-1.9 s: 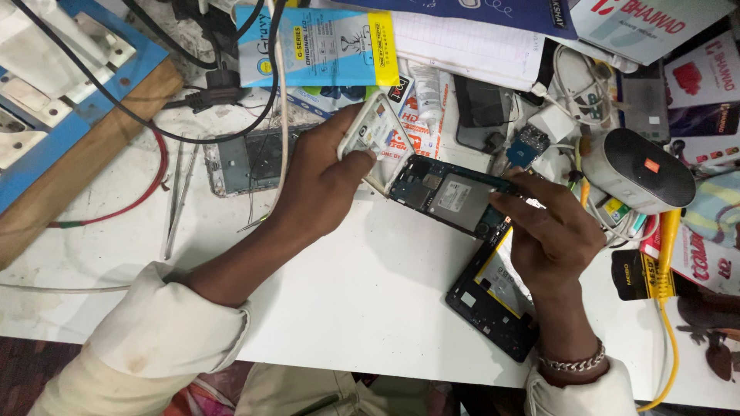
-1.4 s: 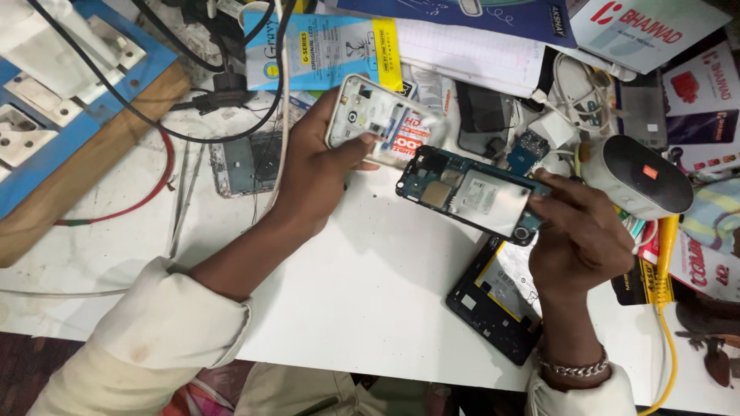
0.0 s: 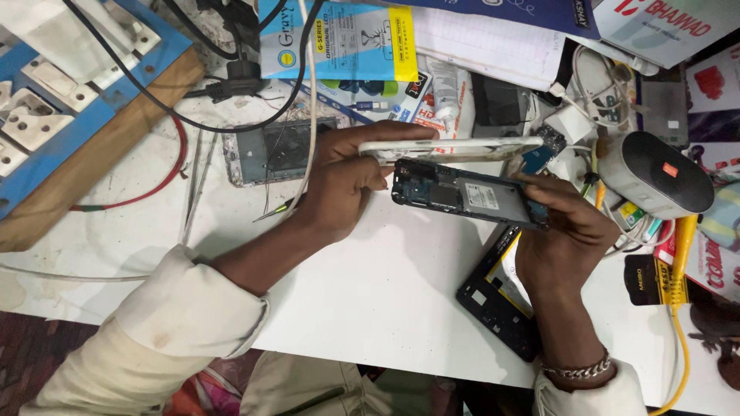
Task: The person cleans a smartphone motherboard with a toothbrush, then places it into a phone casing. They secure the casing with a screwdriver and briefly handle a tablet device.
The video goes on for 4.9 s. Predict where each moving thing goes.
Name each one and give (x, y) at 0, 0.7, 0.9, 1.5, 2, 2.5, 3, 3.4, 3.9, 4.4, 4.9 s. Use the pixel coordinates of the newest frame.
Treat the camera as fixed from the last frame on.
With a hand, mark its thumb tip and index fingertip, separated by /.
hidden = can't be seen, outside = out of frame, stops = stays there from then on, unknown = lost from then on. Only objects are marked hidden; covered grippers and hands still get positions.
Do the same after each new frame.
white phone casing frame: (451, 147) (467, 167) (468, 174) (474, 177) (482, 191) (475, 193) (461, 192) (448, 192) (471, 167) (453, 182) (459, 206)
dark phone body with motherboard: (468, 194) (461, 201) (462, 201) (464, 201) (476, 203) (479, 198) (460, 198) (447, 195) (470, 170) (452, 184) (459, 209)
left hand: (370, 187)/(420, 139) (374, 205)/(437, 153) (373, 211)/(437, 156) (378, 215)/(447, 163) (386, 220)/(462, 179) (410, 211)/(464, 184) (428, 213)/(452, 181) (432, 182)/(428, 172) (425, 168)/(423, 146) (440, 196)/(433, 126) (448, 214)/(448, 154)
right hand: (528, 211)/(530, 193) (514, 223)/(518, 197) (516, 228)/(517, 198) (519, 217)/(521, 193) (520, 213)/(523, 184) (538, 200)/(548, 202) (512, 204)/(521, 195) (508, 199)/(506, 189) (519, 184)/(525, 177) (451, 219)/(456, 201) (476, 199)/(474, 225)

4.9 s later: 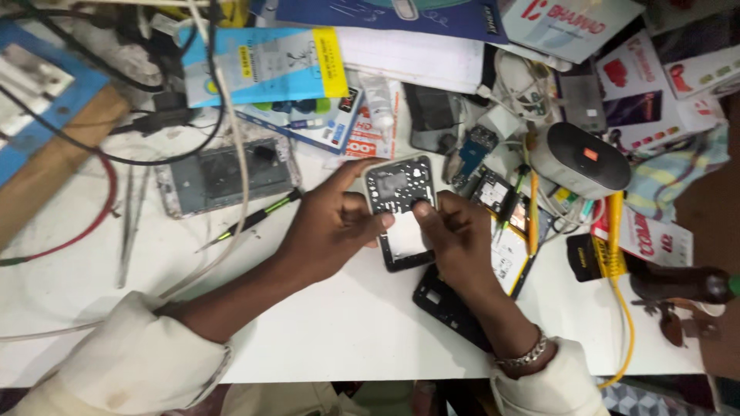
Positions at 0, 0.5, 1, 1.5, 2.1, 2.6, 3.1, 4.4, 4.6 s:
white phone casing frame: (404, 211) (379, 216) (366, 265) (366, 265) (366, 265) (366, 265) (366, 265) (365, 253) (366, 250)
dark phone body with motherboard: (404, 215) (394, 214) (375, 266) (375, 266) (375, 266) (375, 266) (375, 266) (374, 255) (374, 253)
green and black screwdriver: (252, 220) (252, 220) (252, 220) hidden hidden hidden (336, 208) (369, 159) (388, 149)
left hand: (391, 221)/(385, 163) (356, 200)/(365, 175) (337, 234)/(348, 226) (296, 146)/(315, 135) (287, 204)/(299, 192) (274, 183)/(274, 172) (357, 178)/(359, 153) (321, 260)/(309, 227) (320, 251)/(304, 224)
right hand: (419, 202)/(422, 227) (394, 247)/(386, 218) (488, 164)/(417, 199) (534, 174)/(480, 185) (489, 176)/(493, 171) (475, 178)/(480, 177) (402, 223)/(419, 157) (373, 163)/(398, 139) (394, 154)/(417, 130)

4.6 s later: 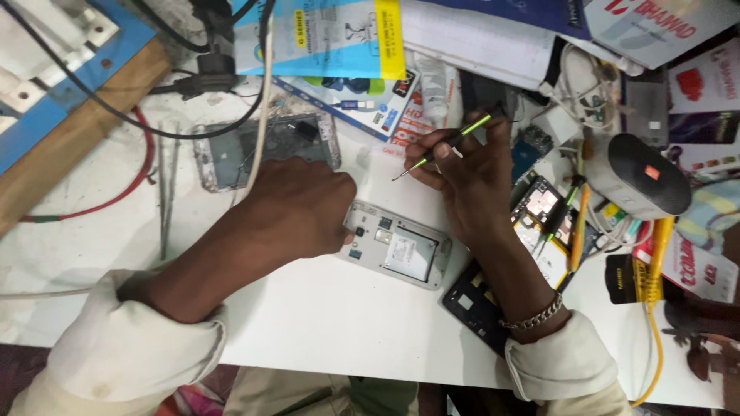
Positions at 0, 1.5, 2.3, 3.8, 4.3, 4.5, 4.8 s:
green and black screwdriver: (447, 143) (507, 192) (506, 212) (509, 218) (513, 221) (513, 226) (513, 231)
left hand: (345, 239)/(331, 208) (375, 194)/(374, 184) (359, 249)/(376, 203) (357, 249)/(374, 204) stops
right hand: (437, 145)/(466, 122) (494, 201)/(512, 174) (490, 225)/(552, 166) (490, 227)/(544, 185) (494, 230)/(555, 197) (495, 234)/(550, 205) (499, 238)/(550, 215)

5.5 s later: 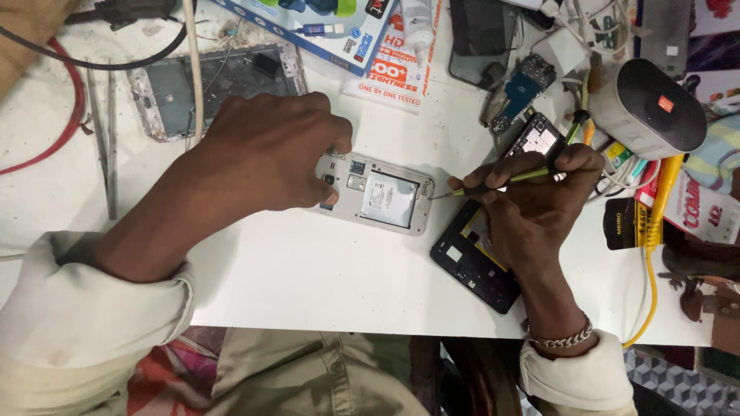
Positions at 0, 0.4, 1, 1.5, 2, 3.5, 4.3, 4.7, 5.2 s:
white phone casing frame: (375, 194) (374, 192) (374, 194) (392, 191) (374, 191) (385, 198) (369, 192) (374, 196) (377, 198)
green and black screwdriver: (506, 181) (505, 182) (503, 177) (502, 171) (505, 171) (500, 179) (493, 195) (491, 194) (489, 210)
left hand: (324, 202)/(336, 153) (325, 200)/(339, 151) (328, 202)/(340, 154) (410, 243)/(445, 200) (399, 239)/(414, 200) (369, 227)/(390, 191) (306, 162)/(312, 134) (318, 179)/(318, 164) (323, 208)/(351, 134)
right hand: (488, 186)/(548, 168) (488, 186)/(549, 166) (488, 182)/(548, 150) (484, 184)/(544, 148) (493, 175)/(551, 142) (481, 186)/(544, 157) (467, 200)/(539, 178) (477, 203)/(536, 180) (481, 219)/(545, 205)

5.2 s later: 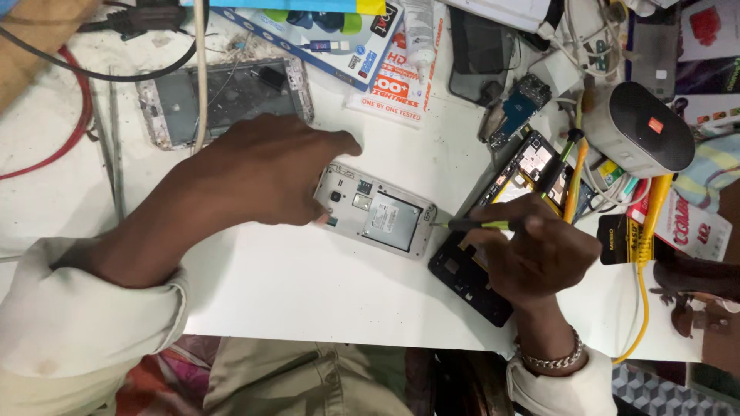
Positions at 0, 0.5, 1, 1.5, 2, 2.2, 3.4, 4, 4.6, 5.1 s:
white phone casing frame: (375, 210) (376, 212) (378, 215) (382, 212) (372, 216) (372, 216) (372, 216) (372, 216) (391, 222) (392, 226)
dark phone body with motherboard: (384, 216) (385, 219) (386, 220) (390, 217) (383, 222) (383, 222) (383, 222) (383, 222) (396, 224) (396, 230)
green and black screwdriver: (486, 224) (487, 225) (491, 230) (497, 230) (480, 237) (487, 241) (484, 244) (491, 233) (504, 211) (493, 219)
worn grey phone display frame: (225, 102) (225, 102) (225, 102) (225, 102) (208, 102) (210, 105) (196, 102) (202, 104) stops
left hand: (321, 220)/(350, 147) (319, 226)/(350, 158) (326, 224)/(349, 163) (325, 220)/(354, 157) (303, 130)/(300, 94) (297, 132)/(292, 112) (292, 99)/(297, 88) (306, 95)/(310, 91) (397, 190)/(397, 186) (403, 209)/(404, 204)
right hand: (477, 234)/(539, 221) (454, 230)/(542, 209) (447, 247)/(541, 224) (454, 262)/(550, 230) (446, 265)/(531, 233) (464, 248)/(529, 235) (455, 239)/(526, 223) (464, 234)/(534, 230) (482, 216)/(545, 205) (464, 223)/(533, 212)

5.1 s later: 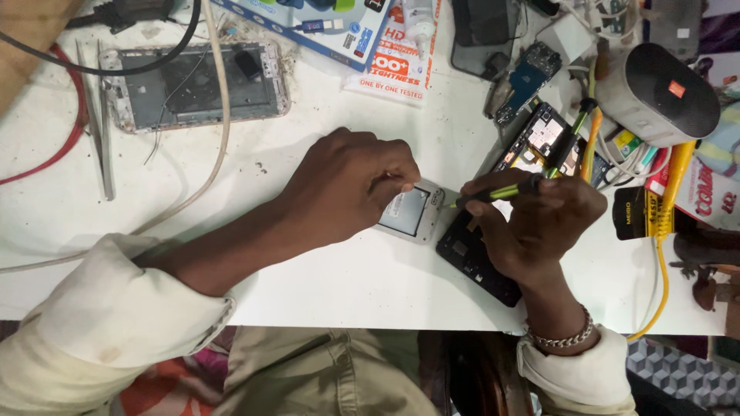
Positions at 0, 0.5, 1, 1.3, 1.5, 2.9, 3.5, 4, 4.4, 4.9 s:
white phone casing frame: (395, 206) (395, 203) (397, 208) (396, 205) (395, 205) (384, 199) stops
green and black screwdriver: (499, 193) (509, 194) (519, 194) (526, 196) (522, 196) (489, 155) (430, 145) (430, 151) (428, 151) (416, 166)
left hand: (406, 186)/(406, 182) (414, 191)/(412, 174) (422, 209)/(430, 181) (418, 209)/(435, 175) (419, 209)/(434, 177) (312, 193)/(362, 159) (327, 197)/(358, 158) (327, 195)/(357, 160) (325, 194)/(357, 158) (323, 190)/(356, 156)
right hand: (470, 199)/(541, 184) (458, 205)/(558, 180) (501, 199)/(595, 182) (513, 210)/(600, 188) (507, 206)/(596, 190) (483, 165)/(558, 141) (417, 146)/(485, 123) (422, 151)/(487, 129) (422, 154)/(485, 133) (396, 171)/(464, 142)

